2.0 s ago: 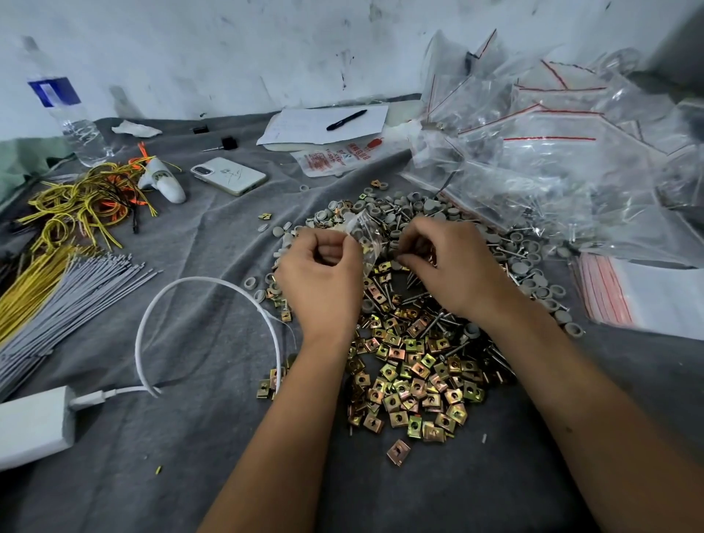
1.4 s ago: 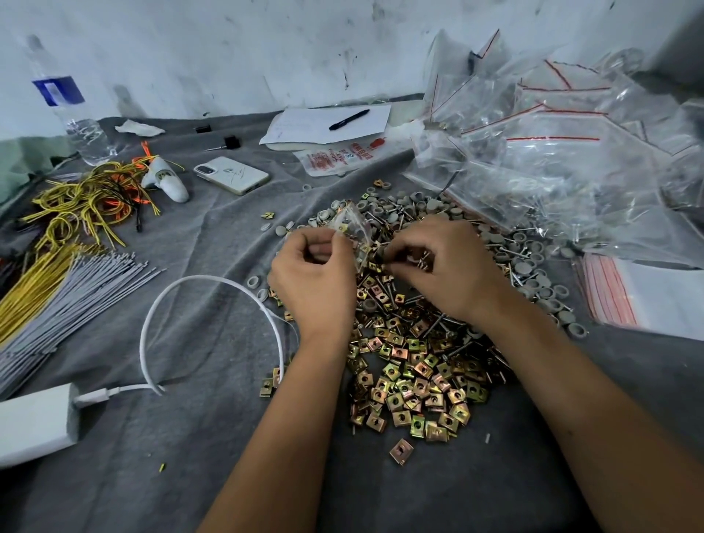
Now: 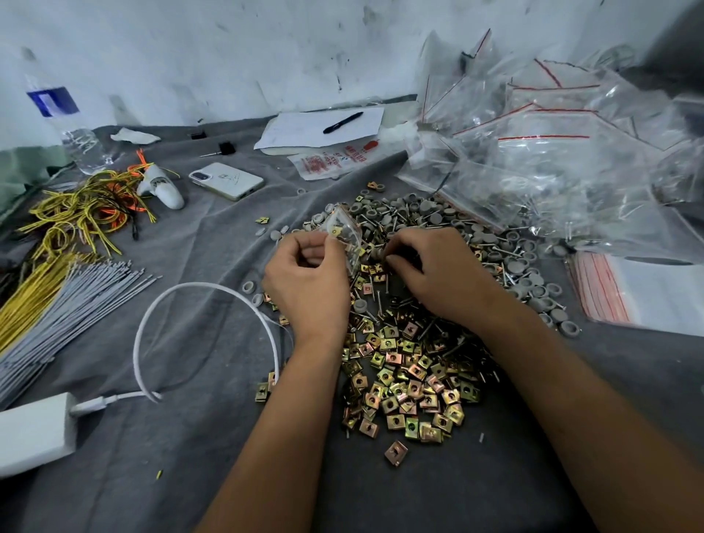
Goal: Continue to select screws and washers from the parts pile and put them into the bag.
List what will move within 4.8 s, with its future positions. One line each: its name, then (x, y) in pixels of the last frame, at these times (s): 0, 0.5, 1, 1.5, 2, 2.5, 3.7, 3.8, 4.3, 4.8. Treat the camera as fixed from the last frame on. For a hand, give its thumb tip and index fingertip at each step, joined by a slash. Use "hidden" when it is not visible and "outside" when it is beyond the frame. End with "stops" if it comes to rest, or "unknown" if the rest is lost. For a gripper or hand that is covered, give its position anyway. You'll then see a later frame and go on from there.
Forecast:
clear zip bag with red stripe: (343, 235) (342, 234) (361, 237) (376, 240) (376, 247) (407, 213) (388, 244) (392, 246) (405, 264) (404, 275)
left hand: (328, 240)/(332, 238) (327, 239)/(329, 238) (348, 246)/(352, 244) (363, 243)/(367, 243) (346, 216)/(351, 222) (414, 263)/(409, 257) (327, 212)/(339, 233) (333, 211)/(342, 234) (365, 221)/(369, 236) (396, 244)/(386, 239)
right hand: (388, 257)/(380, 255) (364, 286)/(366, 263) (382, 244)/(388, 228) (404, 227)/(394, 208) (395, 260)/(400, 254) (420, 208)/(430, 214) (416, 213)/(421, 242) (418, 214)/(426, 242) (415, 221)/(415, 218) (402, 246)/(404, 236)

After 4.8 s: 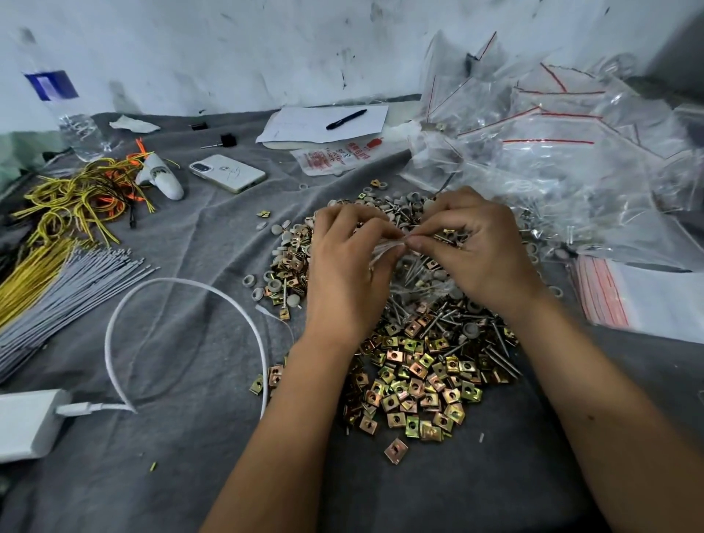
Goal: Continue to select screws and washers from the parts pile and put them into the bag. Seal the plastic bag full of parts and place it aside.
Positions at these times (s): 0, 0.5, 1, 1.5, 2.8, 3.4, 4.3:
left hand: (400, 241)/(390, 236) (390, 250)/(385, 249) (395, 246)/(388, 247) (380, 241)/(377, 241) (371, 239)/(376, 241) (389, 248)/(386, 245) (387, 247)/(387, 247)
right hand: (406, 244)/(408, 233) (405, 247)/(404, 237) (404, 243)/(404, 237) (419, 227)/(420, 223) (424, 221)/(424, 220) (407, 238)/(408, 232) (403, 248)/(401, 241)

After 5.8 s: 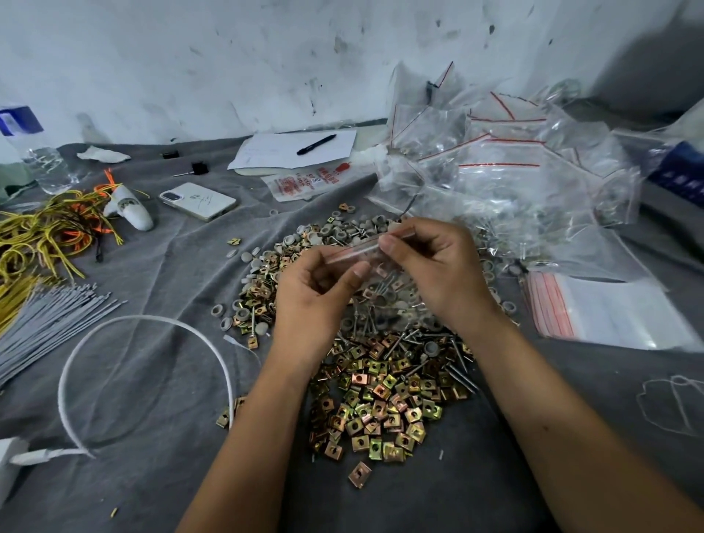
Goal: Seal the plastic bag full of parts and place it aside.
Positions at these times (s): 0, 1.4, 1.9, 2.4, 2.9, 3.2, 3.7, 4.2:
clear zip bag with red stripe: (380, 280) (491, 200) stops
clear zip bag with red stripe: (607, 311) (607, 311) (607, 311) (622, 308) (632, 296) outside (661, 218) (422, 252)
left hand: (366, 269)/(358, 260) (518, 252)/(518, 262) (565, 280)/(564, 277) (580, 301)/(572, 248) (620, 314)/(592, 274) (620, 306)/(615, 297) (619, 235)/(621, 235) (406, 227)/(415, 230)
right hand: (380, 244)/(378, 240) (549, 319)/(560, 271) (589, 291)/(591, 297) (582, 299)/(593, 301) (654, 263)/(643, 271) outside (659, 223)/(648, 238) (397, 253)/(402, 266)

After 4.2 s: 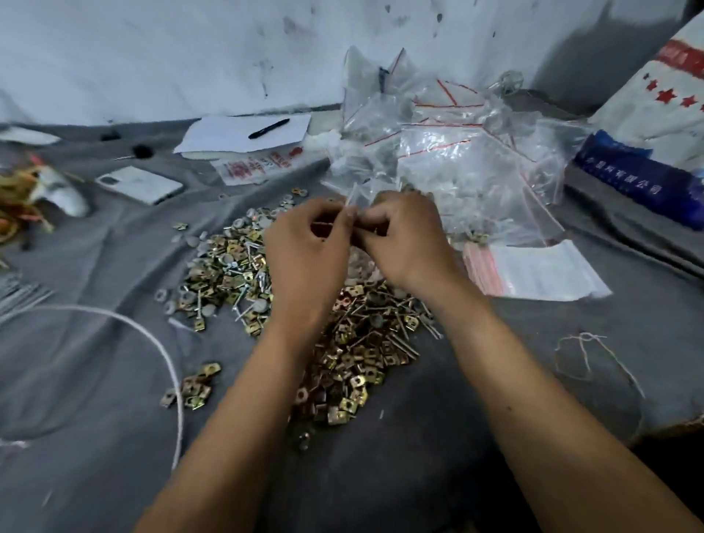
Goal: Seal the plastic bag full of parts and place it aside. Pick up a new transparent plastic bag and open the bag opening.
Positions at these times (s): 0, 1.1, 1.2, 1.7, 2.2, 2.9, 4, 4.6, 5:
clear zip bag with red stripe: (359, 225) (311, 246) (312, 245) (309, 240) (314, 239) (301, 248) (314, 248) (268, 244) (286, 259)
left hand: (349, 205)/(358, 207) (303, 243)/(312, 250) (307, 245)/(314, 252) (296, 241)/(306, 250) (306, 252)/(311, 248) (305, 251)/(307, 254) (306, 244)/(300, 256) (237, 232)/(241, 232) (248, 234)/(248, 239)
right hand: (343, 230)/(349, 243) (310, 264)/(323, 264) (310, 265)/(328, 267) (311, 255)/(313, 264) (318, 259)/(312, 260) (317, 263)/(320, 261) (337, 242)/(347, 250) (341, 254)/(349, 251) (338, 279)/(353, 277)

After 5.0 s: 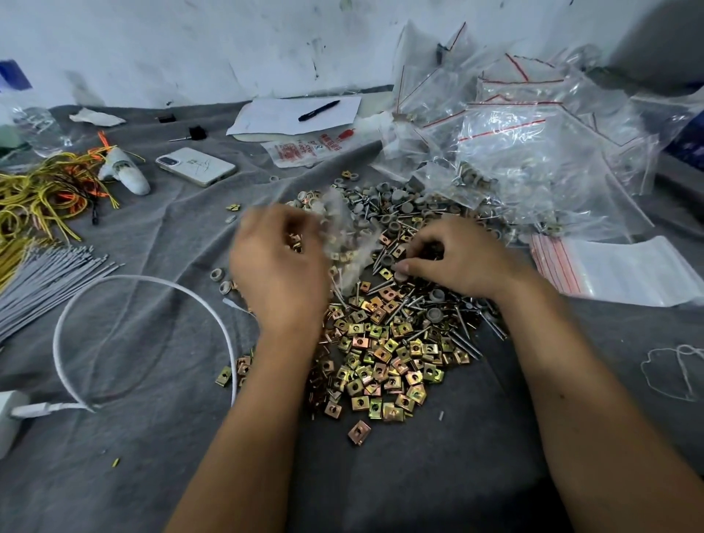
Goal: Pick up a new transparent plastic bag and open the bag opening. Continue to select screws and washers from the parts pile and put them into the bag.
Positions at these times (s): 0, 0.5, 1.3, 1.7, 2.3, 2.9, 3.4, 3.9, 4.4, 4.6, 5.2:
clear zip bag with red stripe: (345, 242) (390, 254) (363, 264) (365, 256) (349, 248) (374, 262) stops
silver screw: hidden hidden hidden hidden hidden hidden hidden (392, 223) (368, 227) hidden hidden
left hand: (303, 215)/(302, 220) (378, 257)/(373, 257) (351, 231)/(356, 229) (332, 219)/(336, 222) (312, 220)/(320, 219) (353, 229)/(355, 232) stops
right hand: (390, 267)/(406, 266) (383, 275)/(395, 270) (368, 244)/(367, 240) (376, 227)/(382, 216) (371, 262)/(377, 263) (376, 230)/(375, 219) (390, 272)/(405, 265) (393, 226)/(400, 213) (381, 225)/(383, 216) (412, 214)/(407, 208) (400, 228)/(402, 221)

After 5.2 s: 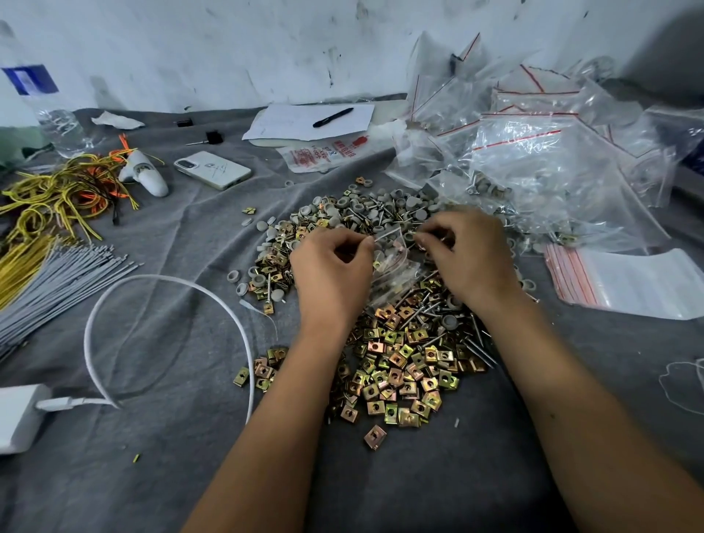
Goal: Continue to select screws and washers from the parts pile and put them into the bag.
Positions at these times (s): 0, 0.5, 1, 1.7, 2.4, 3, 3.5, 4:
clear zip bag with red stripe: (393, 267) (393, 270) (390, 268) (393, 273) (243, 179) (367, 257) (349, 249) (354, 249)
left hand: (366, 236)/(370, 238) (369, 236)/(371, 239) (365, 237)/(370, 239) (371, 236)/(375, 240) (202, 147)/(209, 159) (349, 239)/(349, 247) (325, 233)/(334, 244) (331, 232)/(339, 246)
right hand: (416, 235)/(418, 228) (399, 230)/(399, 220) (414, 258)/(421, 250) (390, 237)/(396, 227) (399, 261)/(405, 252) (395, 240)/(389, 232) (392, 252)/(395, 250) (372, 288)/(376, 277)

